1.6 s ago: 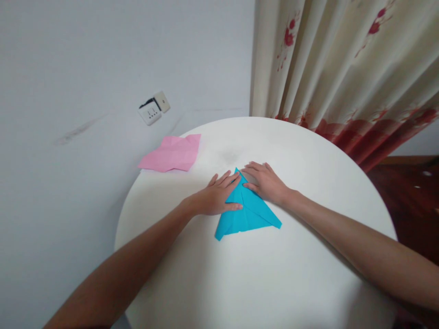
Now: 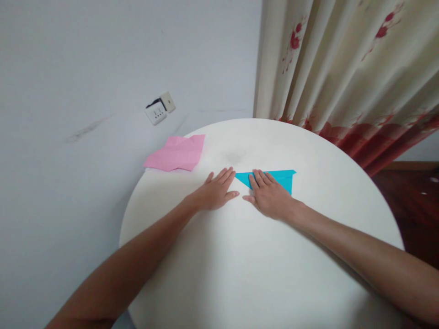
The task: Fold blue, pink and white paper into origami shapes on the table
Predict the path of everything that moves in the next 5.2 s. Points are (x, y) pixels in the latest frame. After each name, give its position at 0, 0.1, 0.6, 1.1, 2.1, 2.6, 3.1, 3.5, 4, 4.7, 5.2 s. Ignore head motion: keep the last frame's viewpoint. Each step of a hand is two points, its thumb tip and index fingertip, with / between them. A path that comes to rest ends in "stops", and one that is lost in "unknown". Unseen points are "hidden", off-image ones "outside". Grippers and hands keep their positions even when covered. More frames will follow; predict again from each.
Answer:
blue folded paper: (272, 184) (272, 184) (270, 180) (268, 179) (263, 171) (261, 172) (263, 172) (263, 171) (271, 176) (267, 179) (264, 180)
left hand: (238, 193)/(238, 174) (234, 189)/(232, 171) (244, 197)/(247, 178) stops
right hand: (245, 197)/(250, 176) (244, 197)/(250, 176) (245, 194)/(249, 173) (246, 187)/(247, 172) (270, 164)/(269, 155) (264, 167)/(258, 151) (255, 177)/(253, 163) (281, 171)/(278, 153) (253, 180)/(250, 168) unknown

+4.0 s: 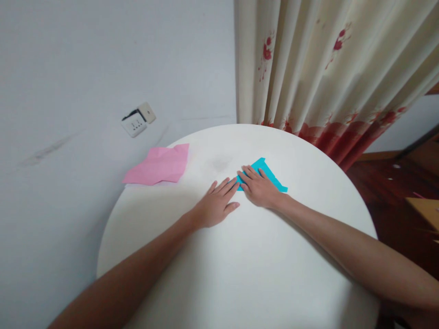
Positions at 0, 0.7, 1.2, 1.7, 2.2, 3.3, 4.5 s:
blue folded paper: (258, 179) (254, 182) (252, 184) (251, 184) (249, 182) (243, 178) (242, 176)
left hand: (237, 204)/(241, 185) (223, 184)/(225, 184) (225, 192)/(226, 187) (225, 194)/(225, 188) (219, 191)/(220, 185) (217, 194)/(220, 194) (225, 192)/(230, 196)

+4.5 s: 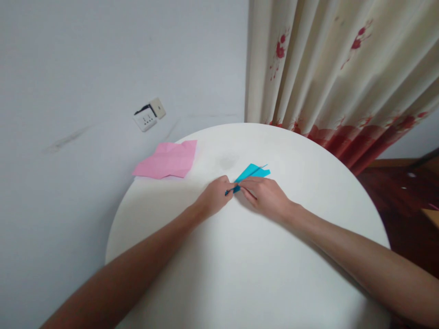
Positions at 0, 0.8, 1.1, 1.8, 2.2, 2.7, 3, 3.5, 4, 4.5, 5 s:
left hand: (230, 190)/(235, 194) (233, 190)/(240, 179) (230, 190)/(239, 181) (237, 198)/(244, 183) (229, 212)/(237, 183) (247, 209)/(249, 186) (245, 209)/(248, 187) (245, 209)/(247, 187) (240, 208)/(245, 188) (237, 192)/(239, 177) (228, 197)/(213, 179)
right hand: (243, 190)/(238, 191) (241, 190)/(243, 173) (250, 177)/(255, 163) (245, 181)/(243, 169) unknown

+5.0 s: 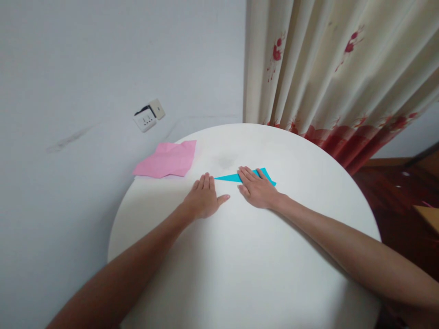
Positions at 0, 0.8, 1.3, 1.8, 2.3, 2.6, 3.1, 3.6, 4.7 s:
right hand: (239, 186)/(238, 172) (270, 165)/(269, 156) (239, 186)/(236, 173) (239, 187)/(237, 173) (239, 187)/(237, 173) (239, 187)/(237, 174) (242, 185)/(237, 178) (236, 191)/(231, 179) (243, 181)/(247, 167)

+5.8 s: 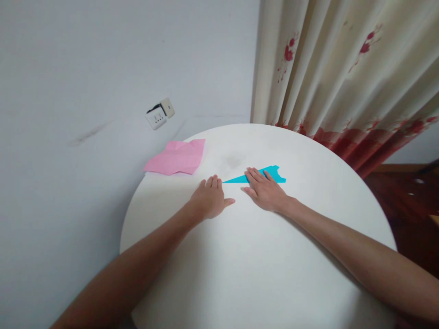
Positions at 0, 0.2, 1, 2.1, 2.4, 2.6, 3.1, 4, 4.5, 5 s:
left hand: (232, 200)/(223, 183) (222, 180)/(216, 185) (247, 195)/(245, 177) unknown
right hand: (244, 188)/(245, 172) (243, 189)/(245, 172) (265, 169)/(272, 160) (247, 187)/(246, 172) (247, 187)/(246, 172) unknown

